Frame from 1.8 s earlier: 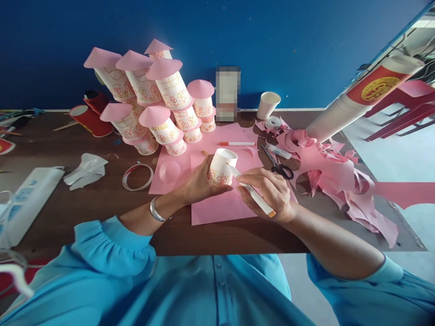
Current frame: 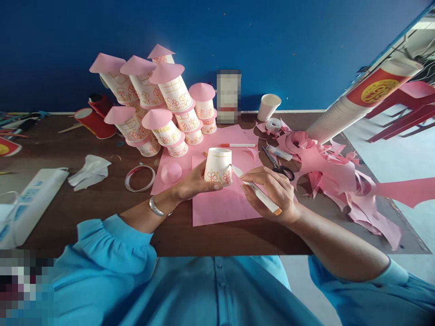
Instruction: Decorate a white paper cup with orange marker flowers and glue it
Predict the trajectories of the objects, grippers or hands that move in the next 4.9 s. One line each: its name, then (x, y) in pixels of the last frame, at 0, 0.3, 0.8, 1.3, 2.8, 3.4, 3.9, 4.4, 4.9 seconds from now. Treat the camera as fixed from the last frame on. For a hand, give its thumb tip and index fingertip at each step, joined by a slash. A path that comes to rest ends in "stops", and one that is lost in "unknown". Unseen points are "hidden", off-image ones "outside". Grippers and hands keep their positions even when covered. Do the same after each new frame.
white marker with orange tip: (257, 189) (257, 191) (249, 195) (249, 194) (253, 190) (249, 196) (248, 195) (254, 190) (256, 190)
left hand: (223, 187)/(228, 168) (224, 187)/(229, 169) (235, 187)/(224, 161) (236, 188)/(223, 162) (225, 186)/(227, 171) (232, 187)/(225, 162) (233, 188)/(225, 165) (229, 188)/(227, 168) (226, 188)/(228, 167)
right hand: (246, 184)/(241, 182) (246, 184)/(241, 183) (238, 192)/(235, 187) (237, 189)/(234, 183) (242, 185)/(239, 182) (238, 191)/(236, 187) (237, 189)/(236, 187) (244, 184)/(241, 182) (246, 185)/(242, 180)

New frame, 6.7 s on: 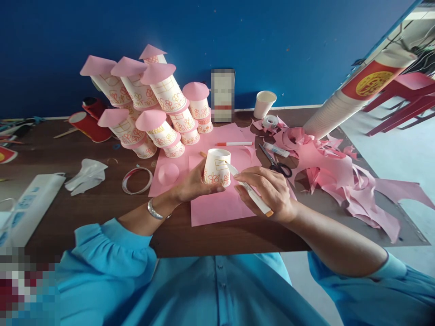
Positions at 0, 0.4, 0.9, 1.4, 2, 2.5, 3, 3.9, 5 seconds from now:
white marker with orange tip: (250, 190) (248, 191) (247, 192) (258, 182) (250, 194) (248, 194) (259, 178) (244, 162) (255, 191)
left hand: (227, 189)/(224, 166) (226, 188)/(223, 168) (225, 188)/(224, 165) (221, 185)/(223, 159) (223, 188)/(224, 162) (224, 189)/(225, 163) (219, 184)/(221, 151) (226, 190)/(220, 156) (221, 181)/(224, 160)
right hand: (238, 184)/(236, 181) (237, 185)/(234, 184) (237, 186)/(232, 185) (244, 184)/(236, 175) (239, 188)/(233, 184) (238, 188)/(231, 184) (245, 181)/(237, 170) (226, 182)/(235, 150) (243, 202)/(231, 181)

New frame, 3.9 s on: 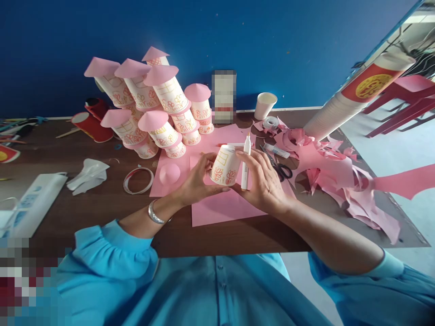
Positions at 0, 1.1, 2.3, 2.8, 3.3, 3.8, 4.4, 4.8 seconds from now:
white marker with orange tip: (245, 163) (256, 191) (247, 194) (246, 195) (248, 194) (253, 190) stops
left hand: (227, 190)/(221, 156) (222, 182)/(225, 161) (231, 186)/(223, 166) (230, 185)/(222, 164) (231, 187)/(223, 165) (226, 187)/(227, 167) (220, 187)/(228, 166) (220, 186)/(227, 172)
right hand: (227, 182)/(236, 151) (244, 202)/(233, 181) (235, 187)/(233, 182) (236, 190)/(232, 186) (236, 188)/(235, 183) (240, 183)/(240, 179) stops

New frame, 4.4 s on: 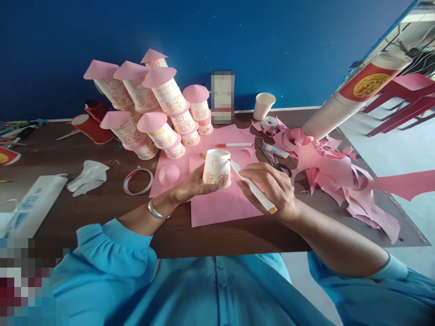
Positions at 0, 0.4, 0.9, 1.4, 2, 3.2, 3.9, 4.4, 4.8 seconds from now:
white marker with orange tip: (253, 187) (253, 187) (251, 191) (242, 201) (241, 198) (246, 193) (250, 189) (250, 189) (244, 198)
right hand: (241, 180)/(240, 177) (240, 181)/(239, 178) (238, 184)/(236, 182) (232, 194)/(230, 192) (231, 192)/(227, 186) (235, 186)/(234, 183) (239, 182)/(238, 180) (239, 182)/(236, 180) (233, 192)/(232, 188)

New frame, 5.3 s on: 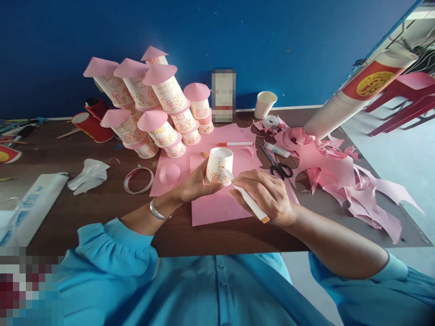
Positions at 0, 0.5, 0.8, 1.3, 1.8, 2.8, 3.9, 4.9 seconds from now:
white marker with orange tip: (245, 195) (250, 189) (251, 187) (252, 186) (254, 192) (249, 192) (251, 192) (245, 195)
left hand: (226, 187)/(225, 166) (223, 184)/(226, 165) (222, 183)/(226, 168) (221, 184)/(227, 166) (221, 184)/(226, 166) (223, 185)/(227, 164) (219, 180)/(226, 162) (221, 184)/(225, 163)
right hand: (234, 188)/(232, 186) (239, 183)/(237, 179) (240, 182)/(237, 177) (241, 183)/(237, 177) (240, 184)/(239, 180) (237, 186)/(236, 182) (238, 188)/(234, 184) (236, 189)/(230, 186)

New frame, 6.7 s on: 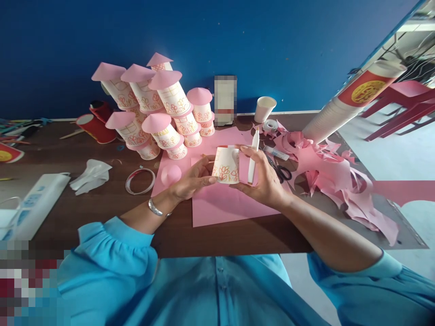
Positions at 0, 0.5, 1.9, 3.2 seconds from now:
white paper cup with orange flowers: (226, 166) (219, 163) (200, 165) (202, 171)
white marker with orange tip: (253, 158) (251, 160) (236, 167) (236, 170)
left hand: (218, 179)/(225, 159) (218, 179)/(221, 156) (205, 185)/(198, 153) (205, 182)/(199, 159)
right hand: (229, 184)/(241, 147) (228, 184)/(239, 148) (234, 171)/(229, 163) (241, 175)/(225, 165)

